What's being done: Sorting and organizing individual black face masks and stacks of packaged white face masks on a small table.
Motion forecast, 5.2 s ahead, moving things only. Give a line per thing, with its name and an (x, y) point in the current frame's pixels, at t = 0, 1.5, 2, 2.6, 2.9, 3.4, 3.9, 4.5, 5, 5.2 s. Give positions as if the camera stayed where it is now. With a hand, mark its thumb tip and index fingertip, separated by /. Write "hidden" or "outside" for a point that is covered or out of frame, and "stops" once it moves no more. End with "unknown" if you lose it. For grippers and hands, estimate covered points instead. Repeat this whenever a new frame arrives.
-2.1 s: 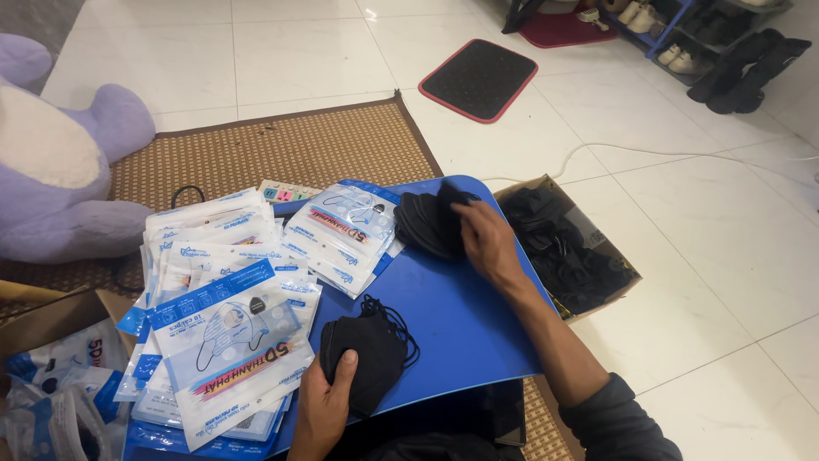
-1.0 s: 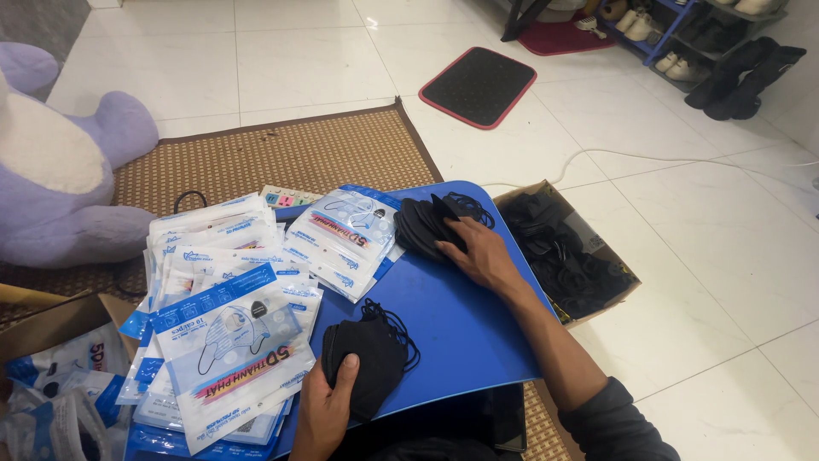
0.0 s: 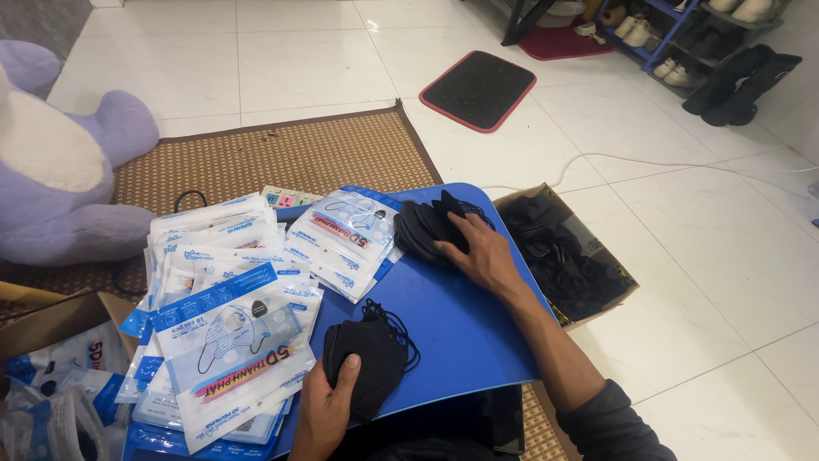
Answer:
stack of black face masks: (366, 364) (366, 363) (368, 363) (369, 362) (369, 360) (366, 359) (337, 357) (358, 355) (390, 351) (395, 354)
small bunch of black face masks: (453, 214) (453, 209) (433, 235) (422, 273) (444, 265) (426, 276) (355, 334) hidden hidden hidden
left hand: (354, 356)/(355, 342) (355, 358)/(356, 339) (356, 356)/(359, 344) (357, 357)/(363, 347) (358, 357)/(363, 350) (350, 354)/(357, 348) (327, 351)/(337, 329) (332, 354)/(344, 330) (374, 335)/(377, 308) (350, 312)/(355, 310)
right hand: (439, 245)/(450, 212) (466, 230)/(462, 200) (452, 251)/(451, 218) (439, 285)/(432, 261) (466, 271)/(476, 264) (447, 284)/(452, 267) (360, 362)/(347, 342) (402, 345)/(425, 293) (401, 341)/(391, 316) (406, 327)/(404, 294)

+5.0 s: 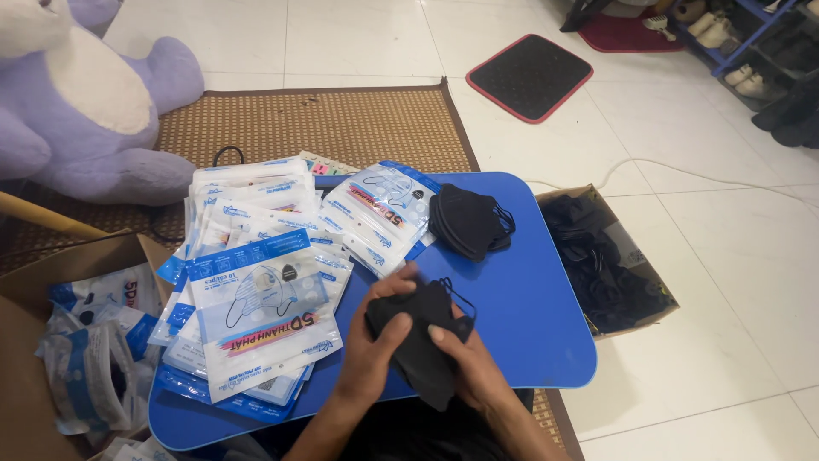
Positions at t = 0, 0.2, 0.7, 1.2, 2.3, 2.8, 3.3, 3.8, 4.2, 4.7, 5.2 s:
stack of black face masks: (420, 336) (423, 339) (424, 312) (386, 292) (437, 306) (442, 312) (429, 334) (447, 321) (470, 320) (466, 324) (464, 324)
white and blue mask pouch: (379, 207) (379, 207) (379, 207) (379, 207) (379, 207) (379, 207) (379, 207) (379, 207) (379, 207) (390, 210) (400, 180)
left hand: (409, 317)/(413, 290) (385, 289)/(389, 288) (415, 318)/(392, 267) (381, 305)/(383, 295) (423, 343)/(406, 281) (423, 346)/(411, 299) (420, 346)/(418, 321) (440, 329)/(426, 299) (433, 291)/(437, 266) (362, 238)/(393, 217) (359, 186)/(380, 192)
right hand: (431, 327)/(420, 299) (438, 313)/(436, 279) (431, 302)/(428, 275) (447, 299)/(481, 259) (411, 330)/(415, 301) (440, 321)/(444, 298) (443, 331)/(450, 291) (443, 328)/(445, 312) (472, 315)/(465, 294) (466, 320)/(460, 301) (464, 320)/(458, 300)

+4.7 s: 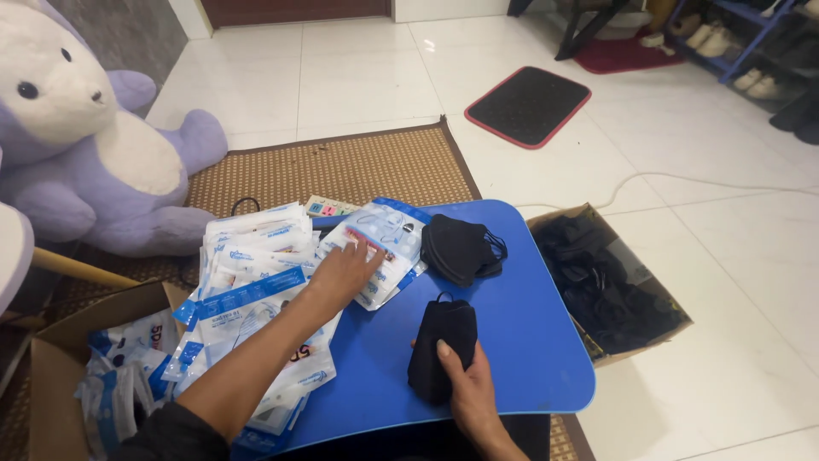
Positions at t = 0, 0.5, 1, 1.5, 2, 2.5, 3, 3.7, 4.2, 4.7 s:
stack of black face masks: (443, 348) (441, 348) (485, 346) (485, 348) (474, 350) (469, 351) (455, 352) (432, 361) (439, 376) hidden
white and blue mask pouch: (377, 243) (377, 216) (396, 291) (399, 305) (394, 297) (385, 290) (385, 303) (388, 300) (397, 322) (409, 349)
left hand: (353, 271)/(381, 249) (339, 224)/(359, 228) (371, 303)/(380, 292) (403, 355)/(406, 329) (372, 336)/(380, 343) (374, 335)/(385, 338) (393, 332)/(395, 337) (405, 332)/(413, 326) (422, 357)/(426, 370) (440, 384)/(447, 392)
right hand: (440, 343)/(438, 326) (438, 344)/(437, 325) (482, 344)/(484, 321) (481, 346)/(486, 325) (470, 349)/(473, 333) (463, 349)/(464, 332) (450, 352)/(452, 330) (424, 356)/(422, 317) (434, 351)/(427, 320) (444, 367)/(431, 345)

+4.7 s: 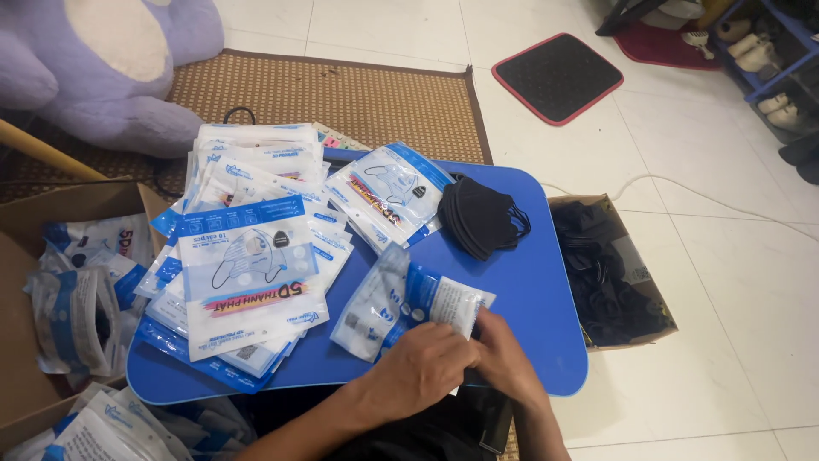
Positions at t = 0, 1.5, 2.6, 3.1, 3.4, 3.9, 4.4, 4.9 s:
white and blue mask pouch: (409, 311) (415, 294) (439, 282) (157, 413) outside stops
left hand: (452, 358)/(461, 368) (433, 323)/(441, 321) (438, 435)/(442, 427) (454, 436)/(458, 395) unknown
right hand: (452, 339)/(442, 313) (453, 339)/(440, 312) (469, 314)/(467, 299) (182, 417)/(171, 407) (161, 453)/(148, 404) (316, 327)/(307, 304) (372, 251)/(376, 224) (429, 208)/(426, 222)

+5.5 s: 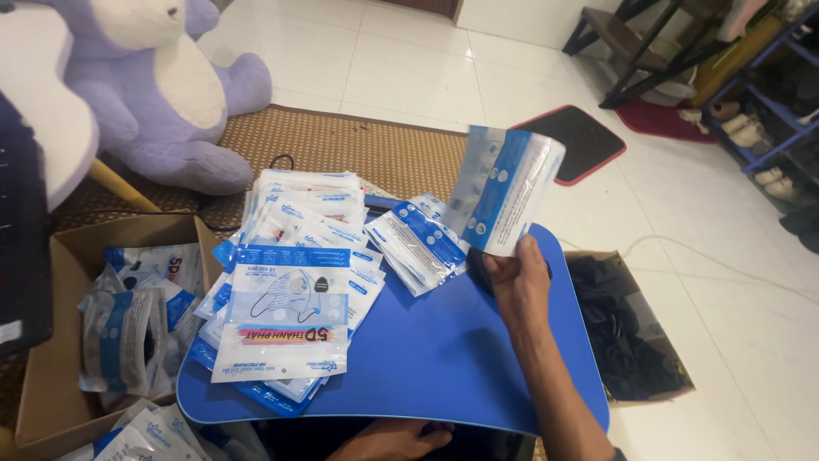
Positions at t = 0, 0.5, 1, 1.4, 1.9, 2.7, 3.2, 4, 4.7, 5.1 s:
stack of black face masks: (484, 266) (484, 266) (484, 266) (509, 262) (510, 271) (494, 333) stops
white and blue mask pouch: (504, 190) (456, 252) (456, 269) stops
left hand: (448, 436)/(448, 417) (448, 435)/(445, 414) (452, 436)/(449, 418) outside (545, 380)/(548, 369) (486, 392)/(482, 342) (478, 384)/(475, 345) (486, 387)/(477, 349) (489, 393)/(478, 348) (491, 398)/(478, 339)
right hand: (523, 239)/(511, 241) (452, 289)/(444, 280) (480, 301)/(469, 284) (490, 289)/(508, 254) (520, 291)/(520, 269) (488, 370)/(498, 339) (483, 378)/(497, 342) (500, 366)/(501, 333) (509, 359)/(510, 371) (511, 363)/(521, 324)

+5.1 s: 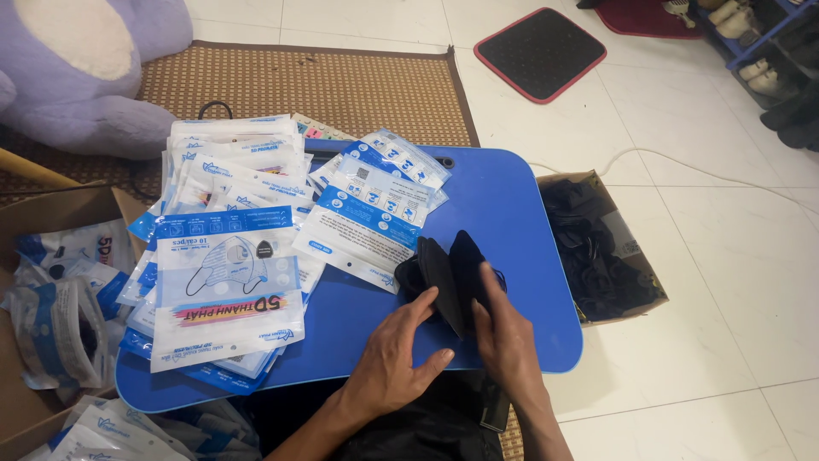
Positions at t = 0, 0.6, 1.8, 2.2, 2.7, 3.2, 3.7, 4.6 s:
stack of black face masks: (449, 278) (447, 276) (447, 275) (447, 274) (446, 275) (446, 274) (445, 274) (431, 276)
left hand: (451, 352)/(435, 291) (452, 358)/(437, 291) (451, 355)/(440, 300) (451, 354)/(442, 303) (449, 349)/(445, 305) (451, 348)/(448, 310) (451, 348)/(449, 312) (424, 328)/(417, 284)
right hand: (475, 310)/(483, 267) (451, 324)/(463, 283) (456, 323)/(462, 286) (462, 314)/(461, 288) (460, 318)/(461, 288) (462, 314)/(461, 290) (463, 315)/(462, 291) (449, 322)/(460, 277)

